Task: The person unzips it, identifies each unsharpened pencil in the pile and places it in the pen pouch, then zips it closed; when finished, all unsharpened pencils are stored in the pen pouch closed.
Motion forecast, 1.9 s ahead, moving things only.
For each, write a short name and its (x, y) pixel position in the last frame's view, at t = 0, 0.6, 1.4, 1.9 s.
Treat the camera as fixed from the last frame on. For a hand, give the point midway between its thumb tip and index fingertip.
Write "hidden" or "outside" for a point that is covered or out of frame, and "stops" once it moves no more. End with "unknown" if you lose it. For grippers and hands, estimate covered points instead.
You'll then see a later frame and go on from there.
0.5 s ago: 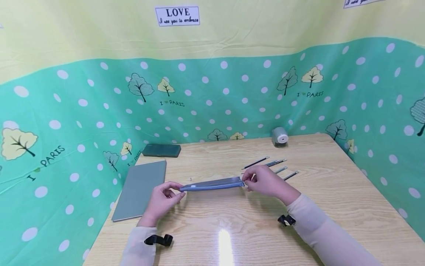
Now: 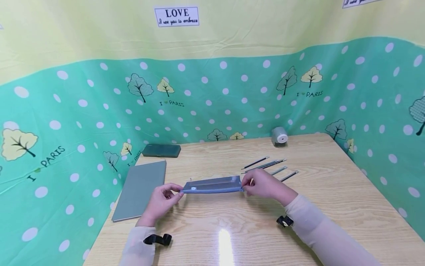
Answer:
left hand: (180, 194) (181, 203) (181, 206) (181, 207)
right hand: (242, 190) (243, 201) (243, 205) (243, 206)

